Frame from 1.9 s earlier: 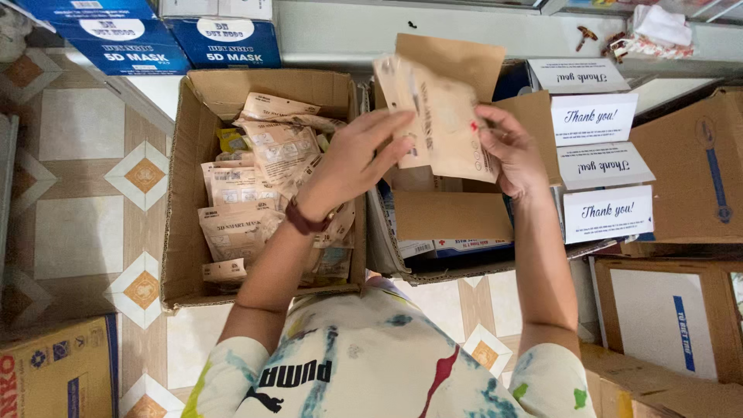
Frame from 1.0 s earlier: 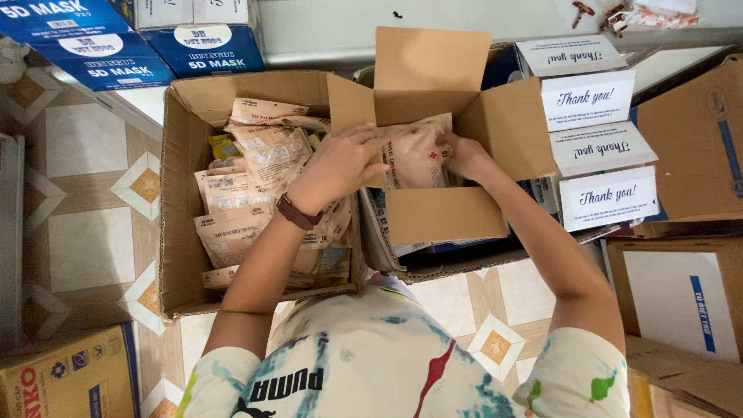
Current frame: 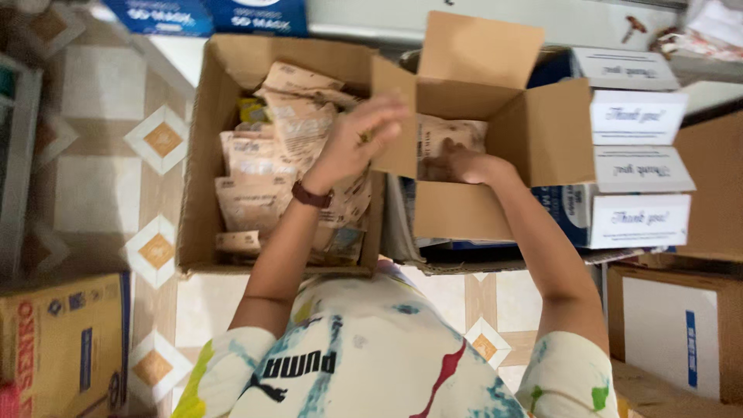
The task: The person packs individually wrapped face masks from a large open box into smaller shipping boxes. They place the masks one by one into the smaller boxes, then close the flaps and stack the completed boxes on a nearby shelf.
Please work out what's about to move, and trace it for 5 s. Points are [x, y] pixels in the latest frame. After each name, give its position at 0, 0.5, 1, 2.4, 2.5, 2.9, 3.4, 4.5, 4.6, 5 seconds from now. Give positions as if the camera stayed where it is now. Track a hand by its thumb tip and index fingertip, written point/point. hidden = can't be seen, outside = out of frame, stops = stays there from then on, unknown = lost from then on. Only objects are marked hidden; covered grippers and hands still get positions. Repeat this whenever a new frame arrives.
beige face mask packet: hidden [339, 168] [332, 165] [384, 132] [406, 114] [529, 94] [470, 138] [463, 140] [458, 139] [450, 151]
left hand: [396, 131]/[405, 114] [317, 158]/[293, 154] [318, 167]/[308, 167] [295, 107]/[304, 81] [324, 105]/[329, 80] [423, 165]/[424, 134] [406, 165]/[405, 139] [406, 163]/[403, 129] [405, 165]/[399, 125] [315, 139]/[312, 129]
right hand: [432, 183]/[418, 164] [422, 157]/[424, 142] [420, 160]/[417, 147] [499, 157]/[501, 109] [508, 145]/[513, 88] [589, 76]/[590, 71] [483, 109]/[479, 107] [442, 170]/[427, 141] [440, 166]/[429, 138] [417, 174]/[417, 164]

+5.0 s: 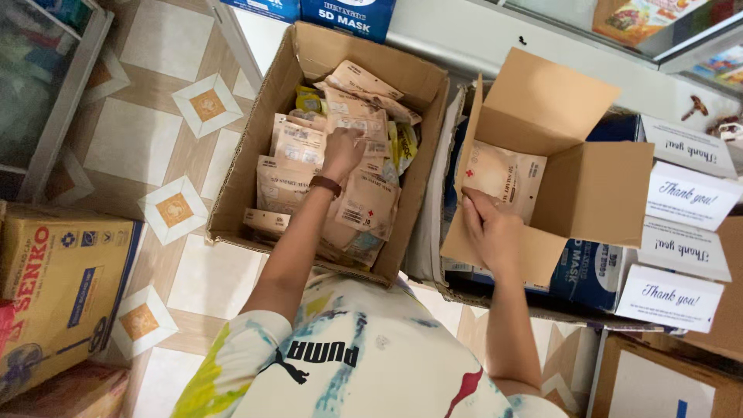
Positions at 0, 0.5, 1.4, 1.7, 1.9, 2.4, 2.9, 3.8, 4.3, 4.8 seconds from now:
beige face mask packet: [358, 123] [356, 124] [344, 80] [405, 68] [469, 97] [623, 127] [560, 153] [506, 178] [506, 169] [502, 180]
left hand: [366, 139]/[365, 129] [356, 161]/[354, 152] [307, 111]/[290, 99] [343, 111]/[329, 80] [403, 136]/[394, 108] [489, 211]/[491, 170] [471, 242]/[479, 219] [467, 236]/[478, 217] [462, 235]/[479, 216] [378, 138]/[380, 128]
right hand: [466, 198]/[467, 188] [466, 198]/[466, 187] [469, 198]/[470, 188] [478, 200]/[481, 185] [478, 211]/[486, 188] [622, 189]/[626, 176] [608, 142]/[602, 136] [525, 150]/[516, 134] [470, 196]/[460, 181] [468, 190]/[467, 179]

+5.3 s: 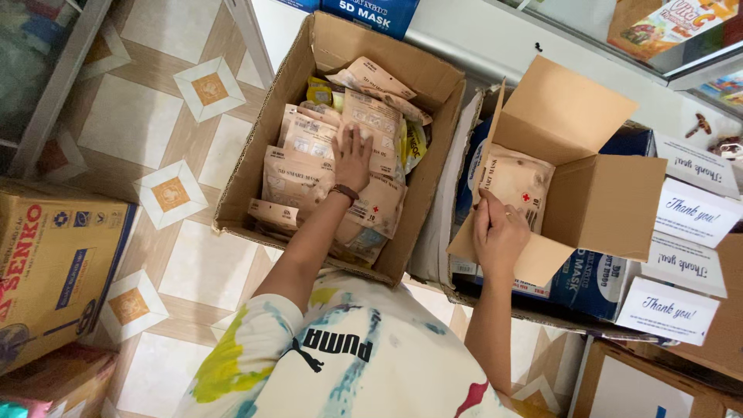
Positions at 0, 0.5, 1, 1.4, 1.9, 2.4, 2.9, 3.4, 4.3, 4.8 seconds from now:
beige face mask packet: [371, 130] [377, 119] [363, 62] [504, 109] [601, 159] [569, 169] [519, 174] [516, 177] [527, 181] [527, 181]
beige face mask packet: [376, 206] [376, 206] [376, 206] [376, 206] [376, 206] [376, 206] [376, 206] [376, 206] [376, 206] [382, 192]
left hand: [359, 164]/[369, 133] [350, 132]/[359, 116] [326, 97]/[333, 103] [434, 127]/[451, 131] [519, 208]/[528, 205] [483, 267]/[500, 231] [482, 261]/[500, 229] [480, 260]/[499, 228] [408, 172]/[412, 163] [375, 223]/[394, 184]
right hand: [485, 199]/[482, 189] [480, 202]/[479, 192] [486, 201]/[486, 190] [553, 213]/[581, 185] [630, 192]/[607, 193] [616, 143]/[615, 145] [525, 129]/[522, 127] [524, 143]/[524, 124] [505, 198]/[516, 183] [491, 199]/[491, 193]

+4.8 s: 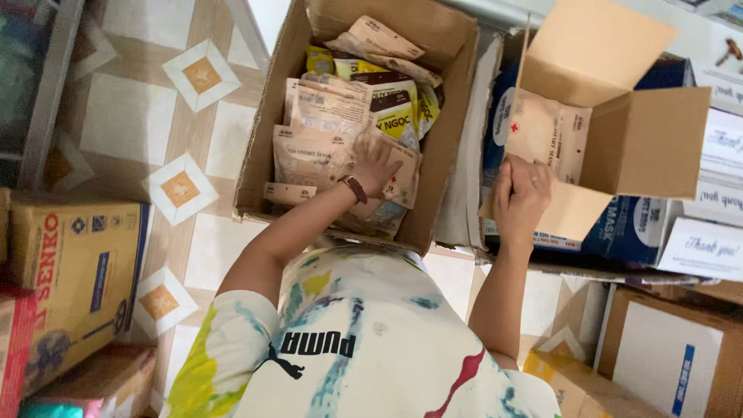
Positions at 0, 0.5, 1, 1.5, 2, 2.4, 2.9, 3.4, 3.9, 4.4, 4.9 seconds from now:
beige face mask packet: [389, 168] [394, 166] [391, 81] [431, 34] [599, 160] [712, 106] [575, 123] [546, 130] [542, 128] [557, 139] [557, 139]
left hand: [385, 201]/[401, 158] [385, 171]/[398, 167] [340, 89]/[350, 79] [365, 82]/[378, 54] [535, 200]/[572, 198] [515, 203]/[543, 178] [502, 226]/[517, 191] [502, 222]/[516, 186] [503, 217]/[517, 184] [439, 143]/[449, 123] [322, 192]/[326, 169]
right hand: [507, 163]/[506, 157] [505, 171]/[504, 164] [498, 165]/[500, 158] [508, 182]/[501, 169] [706, 162]/[659, 133] outside [545, 71]/[550, 41] [509, 89]/[516, 82] [511, 157]/[491, 126] [520, 139]/[526, 120] [517, 157]/[514, 147]

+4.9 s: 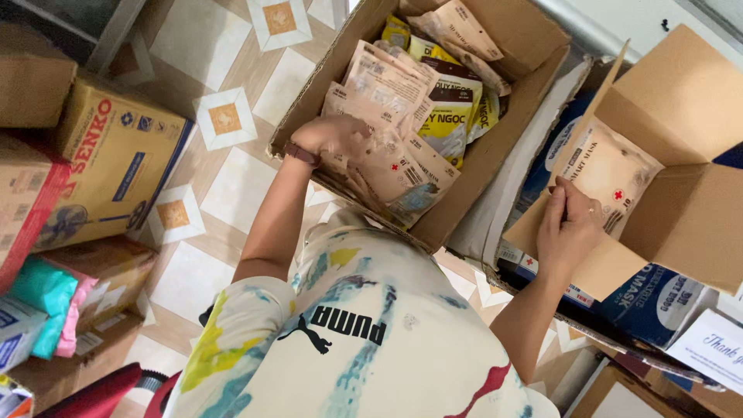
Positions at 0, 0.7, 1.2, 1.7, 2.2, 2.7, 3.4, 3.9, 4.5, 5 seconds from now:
beige face mask packet: [354, 118] [391, 113] [500, 35] [693, 200] outside outside [635, 178] [670, 193] [673, 177] [667, 193]
left hand: [354, 158]/[366, 138] [382, 91]/[384, 79] [437, 24]/[432, 17] [606, 190]/[610, 194] [574, 160]/[603, 171] [531, 202]/[562, 203] [529, 196]/[556, 197] [535, 199]/[558, 196] [501, 106]/[520, 96] [406, 157]/[414, 153]
right hand: [561, 189]/[561, 178] [558, 188]/[558, 176] [587, 200]/[586, 184] outside/[742, 205] outside [720, 135]/[708, 121] [576, 130]/[572, 131] [623, 161]/[625, 142] [591, 194]/[597, 175] [605, 193]/[611, 182]

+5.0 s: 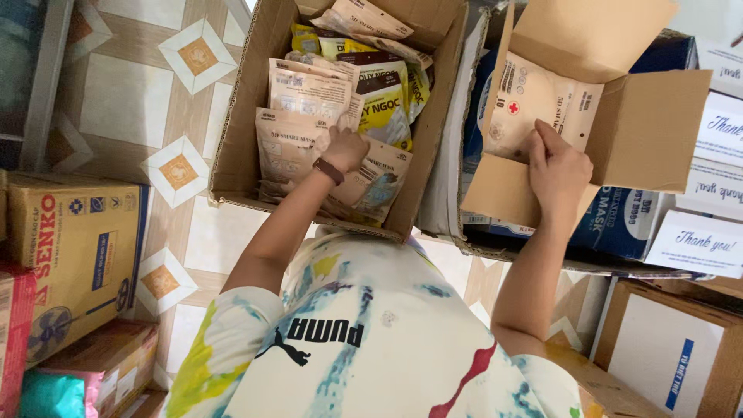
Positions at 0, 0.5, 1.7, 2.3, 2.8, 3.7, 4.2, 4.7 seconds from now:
beige face mask packet: [348, 176] [351, 169] [456, 206] [581, 123] [550, 115] [542, 124] [539, 117] [537, 117]
left hand: [356, 160]/[362, 154] [347, 148]/[357, 135] [451, 159]/[457, 145] [474, 139]/[490, 103] [468, 137]/[481, 100] [459, 132]/[472, 96] stops
right hand: [536, 135]/[539, 123] [536, 134]/[538, 124] [455, 210]/[501, 148] [599, 172]/[603, 150] [558, 151]/[557, 131] [565, 171]/[557, 152] [477, 156]/[473, 136] [497, 148]/[496, 126]

